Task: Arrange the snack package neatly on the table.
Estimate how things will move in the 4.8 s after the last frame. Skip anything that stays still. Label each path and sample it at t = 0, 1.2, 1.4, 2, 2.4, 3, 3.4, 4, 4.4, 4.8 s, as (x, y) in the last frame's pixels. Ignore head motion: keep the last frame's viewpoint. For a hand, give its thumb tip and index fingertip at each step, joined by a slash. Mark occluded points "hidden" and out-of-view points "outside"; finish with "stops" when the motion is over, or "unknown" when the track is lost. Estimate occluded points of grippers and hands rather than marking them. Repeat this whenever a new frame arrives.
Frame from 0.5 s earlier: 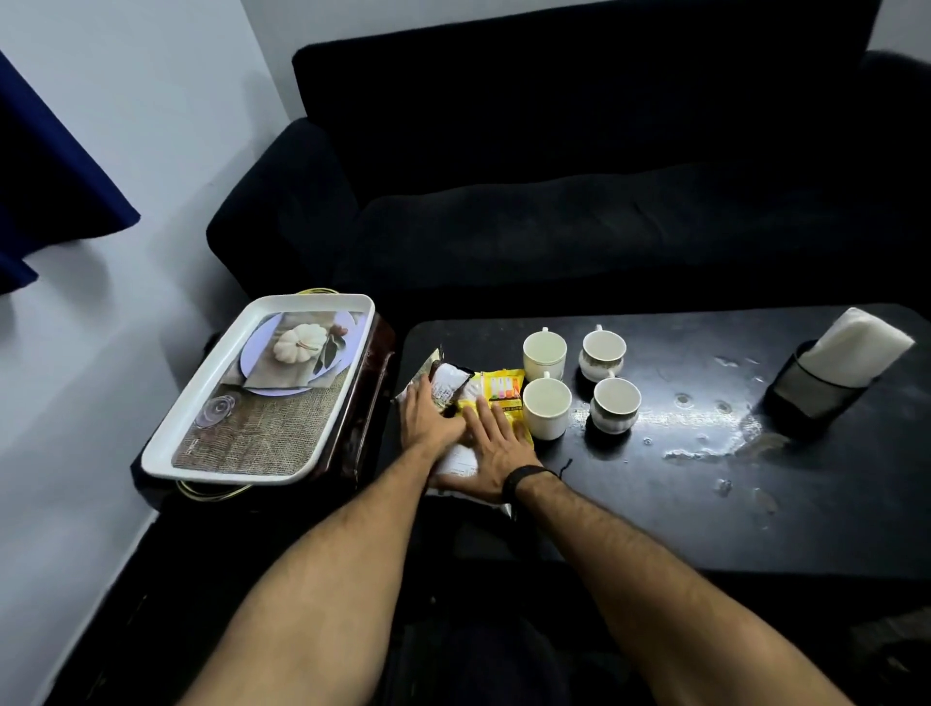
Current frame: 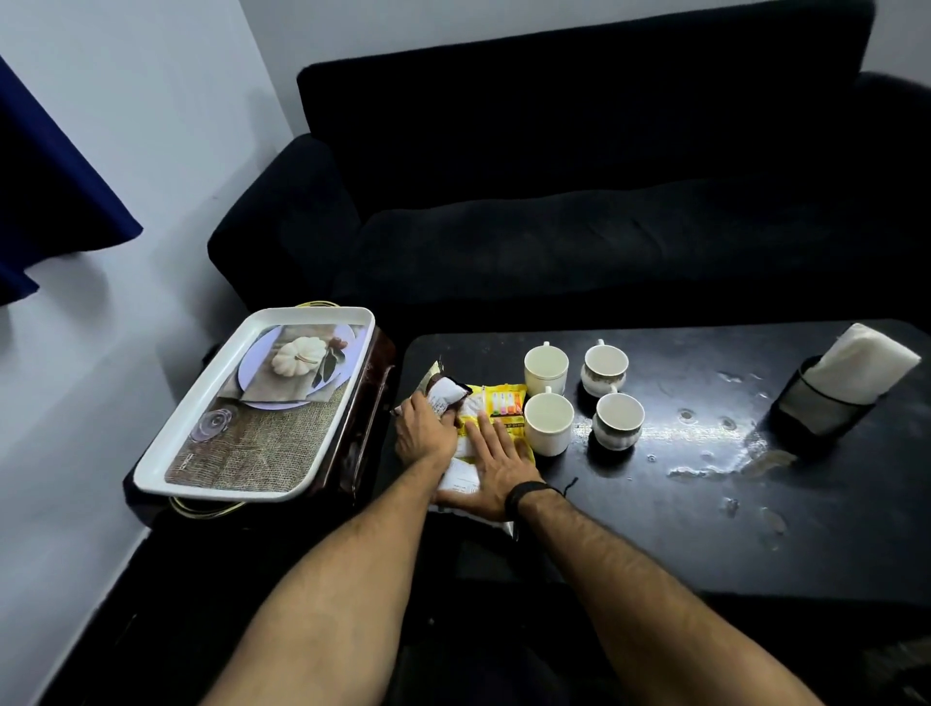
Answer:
red-brown snack mixture packet: (435, 395) (416, 426) stops
yellow soya chunks packet: (493, 412) (493, 412) (489, 415) (467, 370) (480, 391) (472, 377) (470, 373) stops
green snack packet with white back: (470, 486) (470, 486) (470, 486) (470, 486) (470, 486) (470, 486) (470, 486) (476, 484) (472, 453) (470, 450)
left hand: (447, 410)/(419, 395) (414, 453)/(382, 431) (417, 457)/(389, 417) (414, 452)/(398, 420) (417, 452)/(399, 420) (432, 451)/(415, 413) (435, 450)/(424, 417) (426, 449)/(415, 416) stops
right hand: (434, 495)/(470, 416) (448, 452)/(471, 418) (458, 438)/(474, 405) (473, 371)/(473, 349) (455, 393)/(456, 356) (449, 392)/(454, 356) (449, 401)/(455, 363) (457, 461)/(461, 438) (469, 467)/(477, 437) (476, 432)/(499, 423)

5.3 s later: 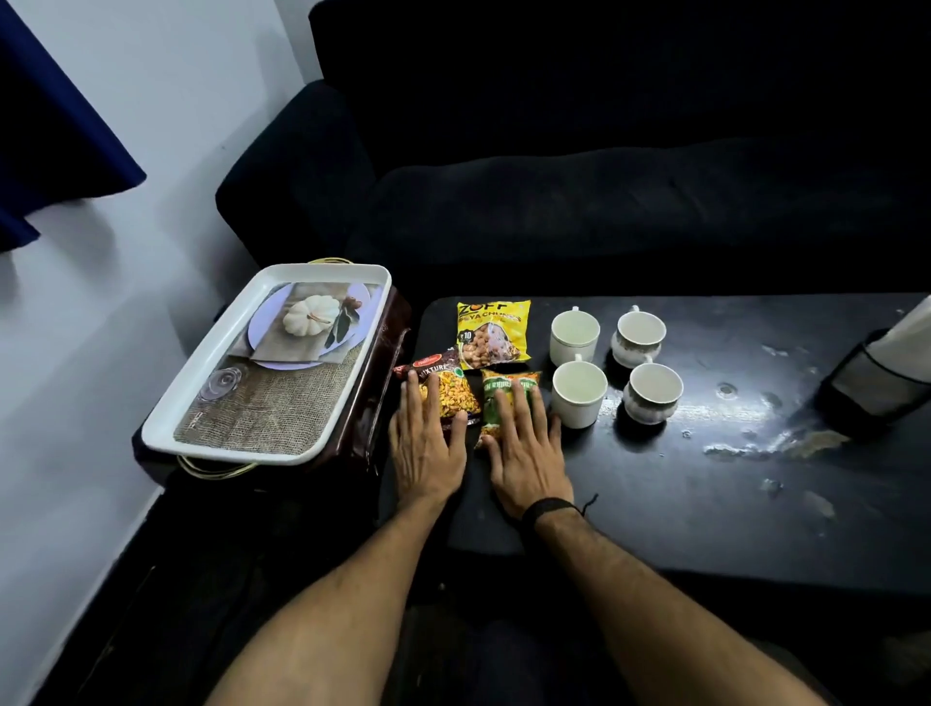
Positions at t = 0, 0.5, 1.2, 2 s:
red-brown snack mixture packet: (442, 389) (442, 399) (446, 408) (446, 408)
left hand: (458, 409)/(427, 373) (465, 413)/(451, 372) (453, 433)/(451, 388) (465, 429)/(447, 388)

